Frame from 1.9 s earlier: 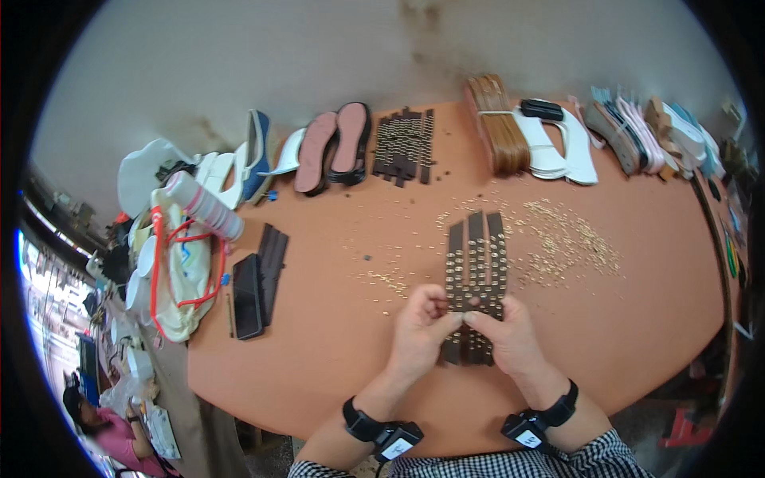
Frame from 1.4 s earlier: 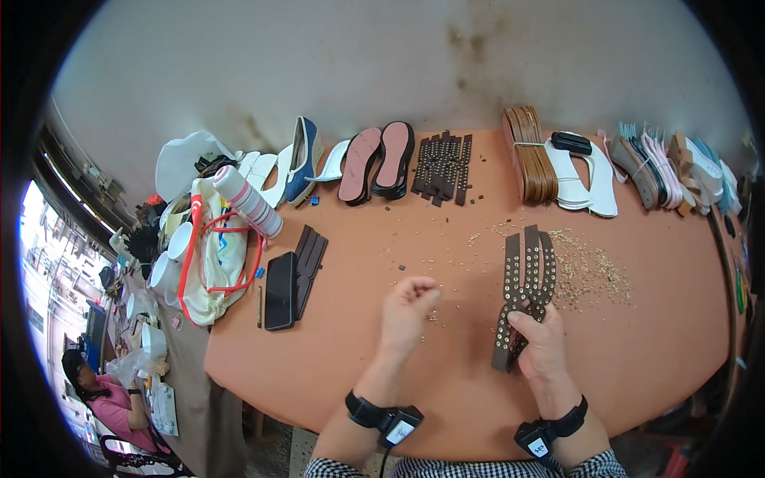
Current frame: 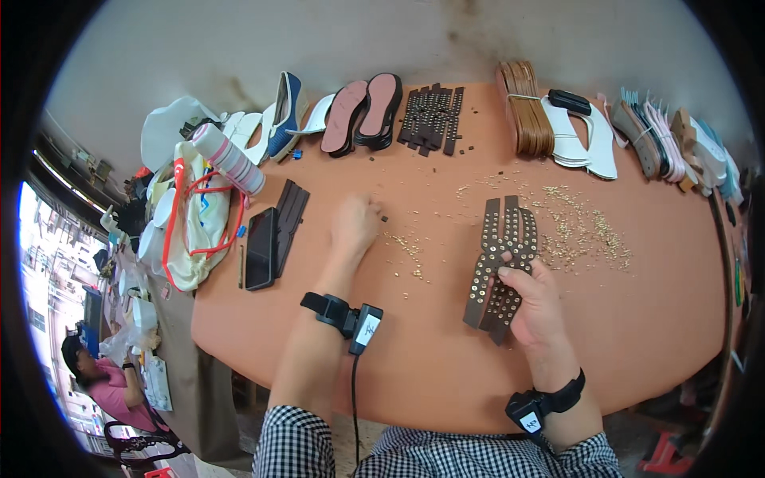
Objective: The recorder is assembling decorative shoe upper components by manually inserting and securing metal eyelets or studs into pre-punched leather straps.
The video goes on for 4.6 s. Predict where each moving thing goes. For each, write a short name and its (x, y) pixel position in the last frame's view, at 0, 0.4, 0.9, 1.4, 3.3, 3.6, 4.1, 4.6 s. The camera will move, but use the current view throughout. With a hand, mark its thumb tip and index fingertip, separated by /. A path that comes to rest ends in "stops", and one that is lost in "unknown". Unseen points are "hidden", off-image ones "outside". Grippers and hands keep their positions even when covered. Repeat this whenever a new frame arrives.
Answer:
dark brown slotted leather shoe upper with gold eyelets: (504, 262) (502, 261) (499, 263) (494, 262) (476, 280) (474, 280) (491, 273) (492, 272)
left hand: (377, 209)/(371, 210) (361, 215)/(365, 212) (365, 224)/(365, 215) (382, 214)/(382, 216) (461, 282)/(441, 262) (460, 283)/(440, 262) (461, 274)/(458, 254) (363, 226)/(362, 222)
right hand: (502, 269)/(505, 256) (501, 270)/(502, 254) (500, 273)/(501, 256) (492, 273)/(493, 257) (474, 290)/(469, 277) (471, 292)/(465, 282) (482, 281)/(485, 271) (490, 275)/(491, 271)

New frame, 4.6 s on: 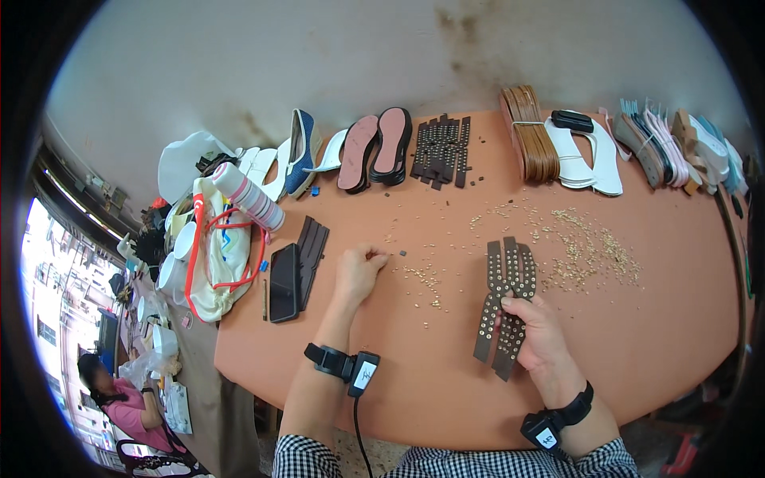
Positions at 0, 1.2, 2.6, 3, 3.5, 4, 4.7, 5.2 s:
dark brown slotted leather shoe upper with gold eyelets: (508, 298) (507, 293) (523, 286) (518, 286) (514, 286) (506, 295) (500, 302) (497, 300)
left hand: (385, 258)/(383, 254) (446, 284)/(443, 288) (438, 256)/(434, 253) (434, 255)/(427, 255) (441, 252)/(437, 257) (487, 306)/(483, 307) (487, 312)/(477, 308) (482, 310)/(463, 287)
right hand: (506, 300)/(507, 297) (499, 306)/(502, 292) (517, 293)/(522, 282) (515, 297)/(519, 282) (513, 292)/(514, 281) (497, 307)/(499, 292) (493, 316)/(494, 298) (491, 318)/(490, 304)

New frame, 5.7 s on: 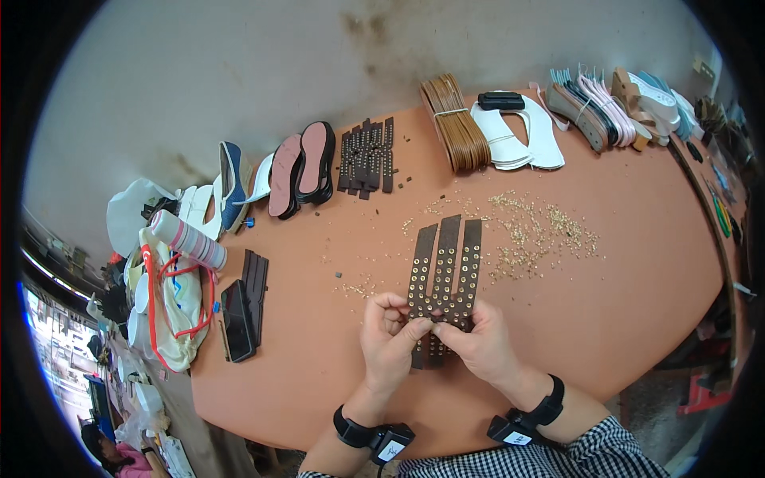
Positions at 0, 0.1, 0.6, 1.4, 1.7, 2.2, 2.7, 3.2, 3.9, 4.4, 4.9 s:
dark brown slotted leather shoe upper with gold eyelets: (440, 307) (438, 308) (440, 303) (458, 291) (454, 290) (450, 291) (470, 329) (456, 385) (449, 383) (462, 379) (456, 360)
left hand: (425, 318)/(403, 301) (428, 318)/(404, 301) (416, 307)/(405, 287) (419, 304)/(431, 292) (437, 314)/(432, 293) (436, 315)/(430, 293) (415, 350)/(424, 342) (423, 389)/(430, 378) (411, 361)/(401, 347) (425, 361)/(422, 348) (406, 308)/(406, 299)
right hand: (437, 322)/(431, 307) (437, 322)/(431, 308) (440, 315)/(437, 296) (455, 296)/(450, 285) (484, 264)/(456, 267) (469, 279)/(447, 276) (507, 289)/(490, 277) (536, 341)/(527, 321) (493, 369)/(488, 343) (477, 390)/(474, 349) (462, 389)/(465, 330)

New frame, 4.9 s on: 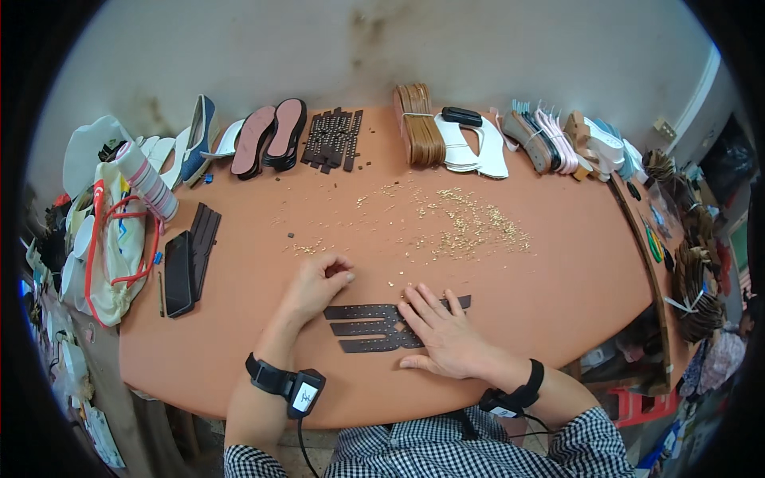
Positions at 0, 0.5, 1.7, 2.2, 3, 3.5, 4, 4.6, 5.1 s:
left hand: (351, 275)/(351, 268) (334, 259)/(333, 254) (399, 300)/(405, 289) (358, 264)/(358, 261) (349, 255)/(346, 255) (351, 256)/(348, 254) (365, 277)/(365, 275) (372, 289)/(375, 286) (373, 289)/(375, 287)
right hand: (402, 360)/(406, 301) (409, 361)/(408, 302) (452, 289)/(458, 287) (458, 280)/(460, 278) (438, 280)/(436, 277) (415, 310)/(412, 289) (420, 300)/(419, 286) (416, 313)/(416, 298) (413, 311)/(413, 297)

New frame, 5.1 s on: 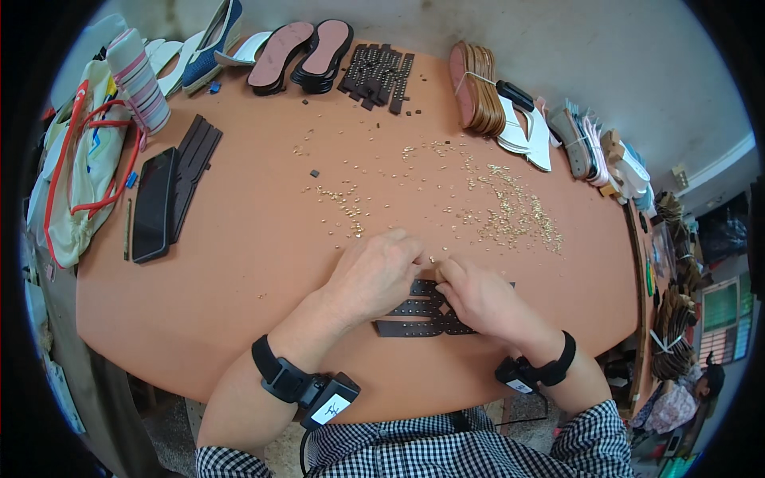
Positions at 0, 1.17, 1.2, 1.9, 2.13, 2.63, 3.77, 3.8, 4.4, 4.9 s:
dark brown slotted leather shoe upper with gold eyelets: (441, 308) (441, 306) (439, 308) (434, 289) (439, 285) (437, 285) (433, 269) stops
left hand: (409, 262)/(410, 260) (406, 291)/(399, 275) (407, 291)/(401, 275) (404, 270)/(396, 254) (406, 269)/(399, 255) (400, 278)/(395, 264) (404, 266)/(406, 253) (404, 265)/(407, 253) (408, 264)/(412, 248) (402, 263)/(402, 244)
right hand: (445, 294)/(449, 278) (468, 330)/(471, 290) (467, 329)/(469, 292) (454, 315)/(465, 270) (469, 276)/(471, 248) (480, 274)/(480, 244) (496, 278)/(507, 252) (495, 279)/(507, 253) (494, 279)/(506, 254) (488, 291)/(504, 258)

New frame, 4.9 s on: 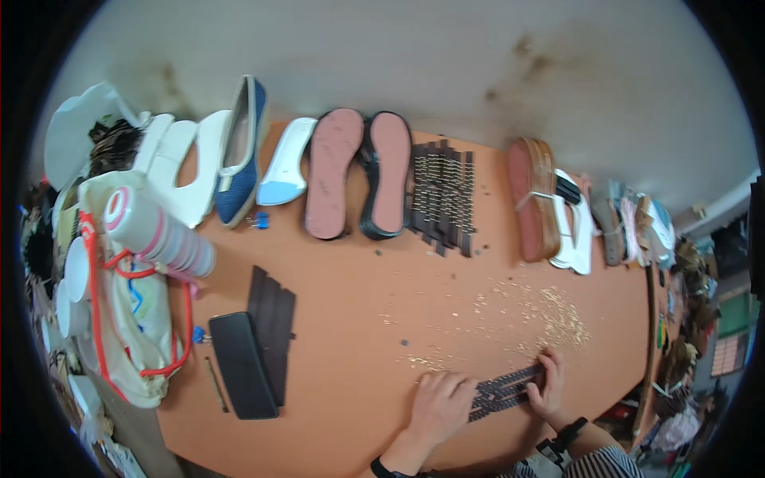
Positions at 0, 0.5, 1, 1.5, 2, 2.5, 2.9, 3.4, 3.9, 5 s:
left hand: (471, 392)/(474, 382) (464, 386)/(467, 382) (437, 369)/(438, 370) (430, 359)/(432, 357) (429, 367)/(430, 366) (419, 428)/(420, 426) (394, 436)/(393, 429) (415, 423)/(410, 418) (420, 361)/(416, 356) (409, 354)/(409, 350)
right hand: (527, 386)/(542, 359) (525, 382)/(541, 358) (531, 374)/(539, 355) (543, 271)/(553, 249) (580, 304)/(574, 297) (632, 370)/(627, 356) (596, 398)/(591, 390) (604, 299)/(605, 283) (568, 264)/(565, 236) (559, 282)/(563, 266)

